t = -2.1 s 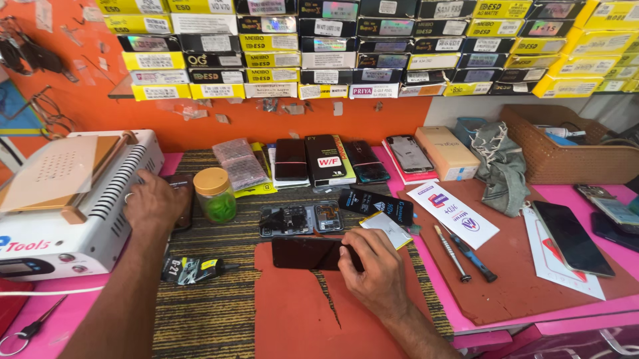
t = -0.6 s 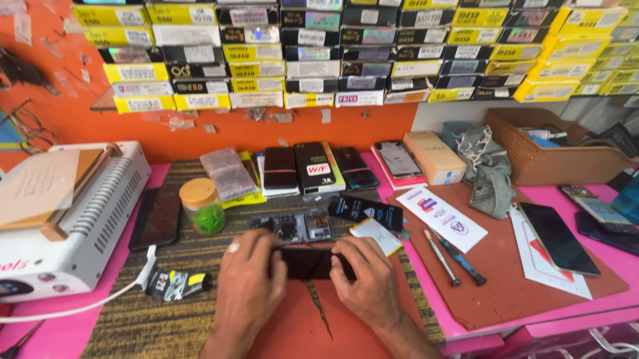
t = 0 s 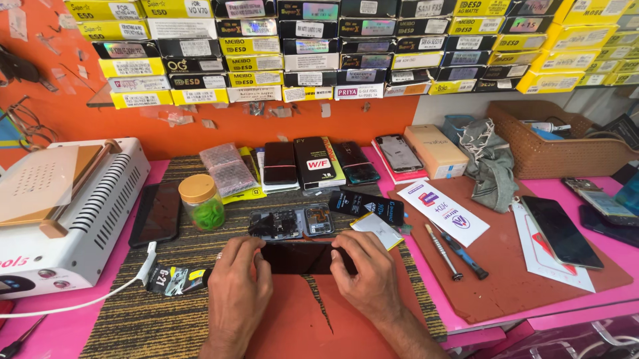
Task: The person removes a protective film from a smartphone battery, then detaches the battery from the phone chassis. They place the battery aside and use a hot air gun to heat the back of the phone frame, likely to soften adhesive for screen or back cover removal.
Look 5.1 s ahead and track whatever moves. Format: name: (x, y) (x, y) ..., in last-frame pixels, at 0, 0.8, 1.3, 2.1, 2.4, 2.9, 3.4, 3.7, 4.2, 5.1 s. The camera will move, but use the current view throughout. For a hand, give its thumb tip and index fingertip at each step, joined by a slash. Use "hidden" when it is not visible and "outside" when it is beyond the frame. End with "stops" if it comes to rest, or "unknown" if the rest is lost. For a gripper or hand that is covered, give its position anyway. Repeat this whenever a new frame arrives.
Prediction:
grey phone chassis frame: (304, 246) (302, 252) (303, 253) (305, 225) (311, 222) (311, 227) (305, 230) (302, 232) (301, 233) (308, 239)
phone display panel with flex cable: (303, 259) (301, 263) (302, 263) (303, 229) (309, 226) (309, 231) (304, 233) (301, 235) (299, 239) (304, 248)
left hand: (258, 254)/(259, 244) (250, 252)/(257, 247) (259, 258)/(258, 249) (309, 217)/(271, 201) (311, 211)/(281, 199) (289, 211)/(280, 212) (274, 217)/(269, 214) (272, 222)/(267, 214) (269, 227)/(268, 212) (271, 232)/(269, 212)
right hand: (336, 253)/(339, 242) (334, 257)/(337, 245) (329, 254)/(334, 246) (332, 243)/(319, 223) (336, 238)/(320, 223) (337, 241)/(323, 223) (333, 247)/(319, 227) (328, 249)/(317, 227) (326, 254)/(317, 226) (316, 264)/(322, 222)

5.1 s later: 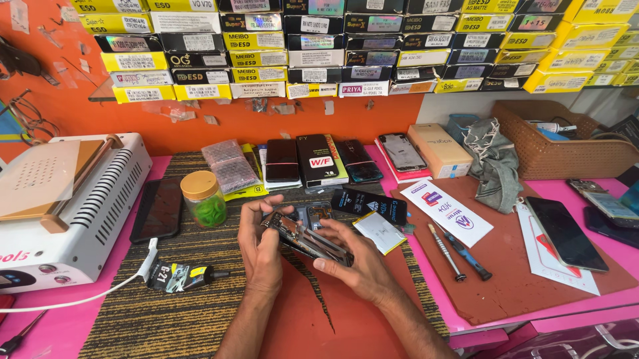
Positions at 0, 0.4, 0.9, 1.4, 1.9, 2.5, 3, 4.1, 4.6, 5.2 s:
grey phone chassis frame: (310, 238) (317, 233) (319, 233) (320, 238) (323, 231) (326, 235) (324, 239) (320, 240) (319, 236) (324, 236)
phone display panel with flex cable: (306, 247) hidden hidden hidden (321, 234) (324, 238) (321, 242) (316, 246) (311, 243) (315, 248)
left hand: (272, 231)/(271, 210) (280, 223)/(285, 199) (282, 222)/(294, 198) (287, 227)/(300, 197) (293, 226)/(293, 202) (314, 234)/(292, 213) (313, 240)/(291, 222) (305, 243)/(285, 228) (306, 248)/(290, 226) (301, 252)/(289, 224)
right hand: (317, 263)/(325, 221) (319, 262)/(330, 216) (320, 264)/(334, 216) (329, 266)/(333, 214) (340, 254)/(340, 211) (347, 253)/(338, 212) (343, 259)/(335, 213) stops

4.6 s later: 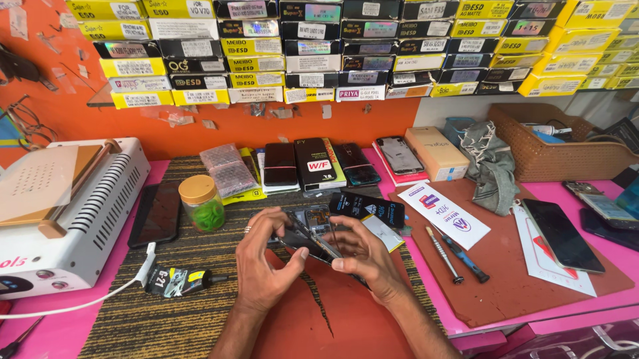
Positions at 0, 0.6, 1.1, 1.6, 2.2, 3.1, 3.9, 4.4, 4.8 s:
grey phone chassis frame: (318, 239) (323, 240) (326, 238) (329, 229) (377, 220) (402, 225) (373, 232) (340, 271) (321, 293)
phone display panel with flex cable: (310, 246) (316, 251) (316, 255) (323, 263) (356, 270) (355, 276) (277, 258) (214, 250) (214, 254)
left hand: (304, 252)/(288, 229) (299, 256)/(287, 228) (296, 260)/(296, 224) (294, 265)/(307, 232) (364, 294)/(343, 252) (371, 294)/(325, 249) (290, 281)/(256, 218) (229, 279)/(220, 208) (221, 274)/(223, 207)
right hand: (340, 264)/(331, 220) (340, 263)/(334, 218) (341, 262)/(335, 219) (342, 254)/(343, 212) (389, 227)/(373, 205) (434, 221)/(399, 199) (402, 210)/(361, 205) (342, 268)/(327, 238) (324, 290)/(307, 265)

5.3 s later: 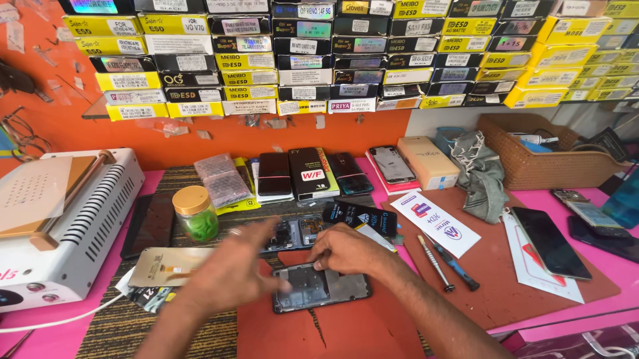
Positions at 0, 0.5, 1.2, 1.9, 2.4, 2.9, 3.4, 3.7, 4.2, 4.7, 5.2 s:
grey phone chassis frame: (321, 286) (332, 288) (334, 349) (355, 353) (335, 358) (362, 345) (334, 301) (331, 307) (338, 315) (334, 312) (322, 298)
blue electric glue-remover tool: hidden hidden hidden hidden hidden hidden (573, 204) (446, 270) (393, 285) (397, 306) (402, 321)
left hand: (288, 292)/(274, 212) (319, 321)/(306, 247) (295, 348)/(297, 324) (323, 349)/(333, 318) (319, 355)/(326, 327) (322, 350)/(333, 301) (318, 330)/(307, 261) (312, 334)/(303, 268) (319, 341)/(311, 271) (316, 340)/(310, 271) (297, 303)/(298, 277)
right hand: (318, 267)/(311, 260) (441, 170)/(439, 164) (566, 180)/(564, 175) (583, 190)/(583, 182) (603, 203)/(606, 193) unknown

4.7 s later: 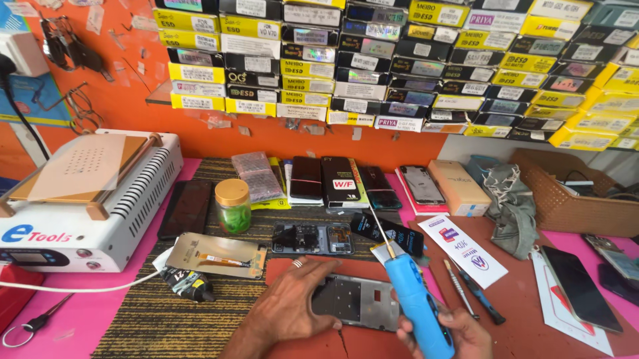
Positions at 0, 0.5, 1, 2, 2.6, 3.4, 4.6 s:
grey phone chassis frame: (355, 302) (343, 287) (346, 284) (346, 284) (346, 284) (339, 276) (335, 253)
blue electric glue-remover tool: (417, 304) (418, 319) (434, 322) (429, 329) (415, 324) (403, 323) (397, 297)
left hand: (336, 327)/(334, 259) (319, 289)/(321, 264) (322, 284)/(326, 259) (323, 284)/(326, 259) (324, 285)/(327, 260) (315, 273)/(318, 246) (318, 246)/(323, 231)
right hand: (448, 316)/(399, 290) (415, 289)/(404, 279) (431, 294)/(414, 291) (429, 289)/(403, 293) (424, 330)/(410, 271) (416, 337)/(398, 270) (408, 309)/(388, 249)

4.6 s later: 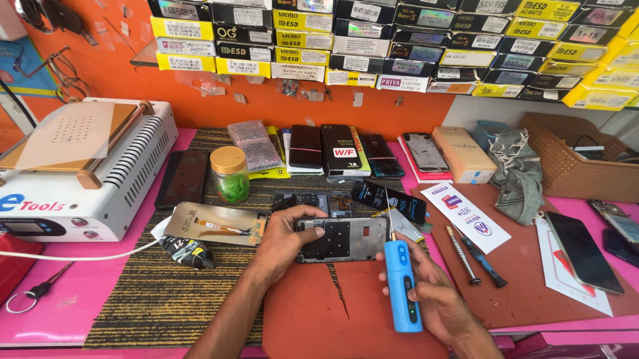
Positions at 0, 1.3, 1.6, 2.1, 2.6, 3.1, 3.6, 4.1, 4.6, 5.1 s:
grey phone chassis frame: (340, 240) (314, 222) (313, 223) (313, 225) (313, 224) (329, 243) (332, 258) stops
blue electric glue-remover tool: (402, 285) (408, 308) (407, 308) (407, 308) (407, 309) (421, 319) (399, 314) (391, 312) (377, 299) (373, 290)
left hand: (323, 233)/(328, 218) (288, 205)/(291, 203) (286, 205)/(291, 202) (287, 204)/(290, 203) (284, 204)/(289, 202) (309, 214)/(310, 197) (322, 214)/(322, 211) (323, 213)/(325, 210) (325, 213)/(327, 213) (328, 216)/(328, 215)
right hand: (414, 297)/(394, 237) (401, 273)/(382, 263) (400, 273)/(381, 263) (400, 272)/(381, 261) (400, 273)/(382, 262) (405, 298)/(392, 282) (390, 306)/(388, 279) (381, 301)/(383, 273) (364, 283)/(374, 264) (361, 275)/(368, 251)

